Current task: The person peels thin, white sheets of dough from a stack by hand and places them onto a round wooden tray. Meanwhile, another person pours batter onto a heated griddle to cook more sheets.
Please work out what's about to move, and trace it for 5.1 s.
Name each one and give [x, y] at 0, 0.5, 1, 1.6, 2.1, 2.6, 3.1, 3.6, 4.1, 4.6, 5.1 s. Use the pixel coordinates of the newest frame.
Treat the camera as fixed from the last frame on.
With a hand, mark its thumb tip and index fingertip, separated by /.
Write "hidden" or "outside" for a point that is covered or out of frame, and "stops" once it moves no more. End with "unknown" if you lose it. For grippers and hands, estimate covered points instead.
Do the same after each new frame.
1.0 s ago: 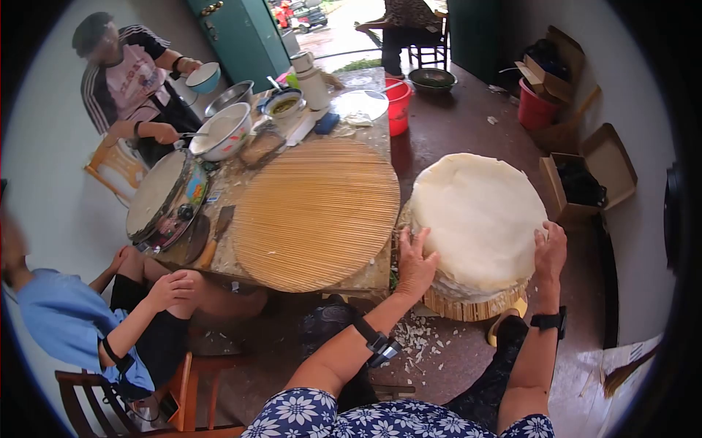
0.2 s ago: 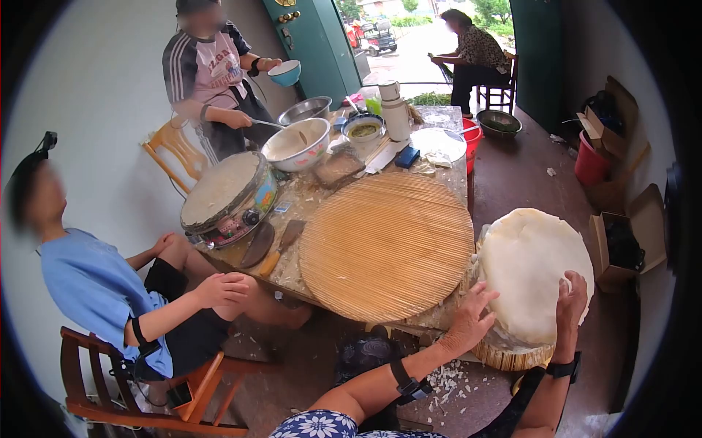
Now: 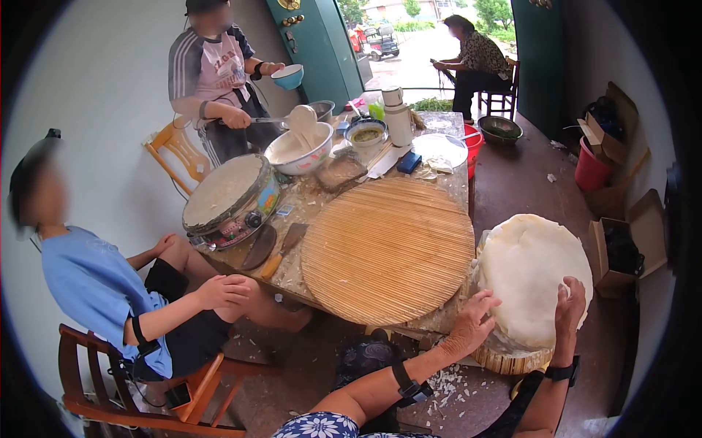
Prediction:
left hand: [490, 318]/[496, 299] [496, 323]/[502, 310] [491, 322]/[497, 316] [500, 333]/[505, 327] [502, 332]/[511, 320] [506, 330]/[515, 312] [506, 330]/[515, 311] [503, 329]/[511, 311] [499, 330]/[507, 316] unknown
right hand: [564, 288]/[568, 281] [563, 285]/[566, 277] [543, 278]/[544, 271] [546, 280]/[548, 273] [541, 293]/[543, 285] [543, 295]/[545, 287] [547, 298]/[550, 290] [542, 294]/[544, 286] unknown

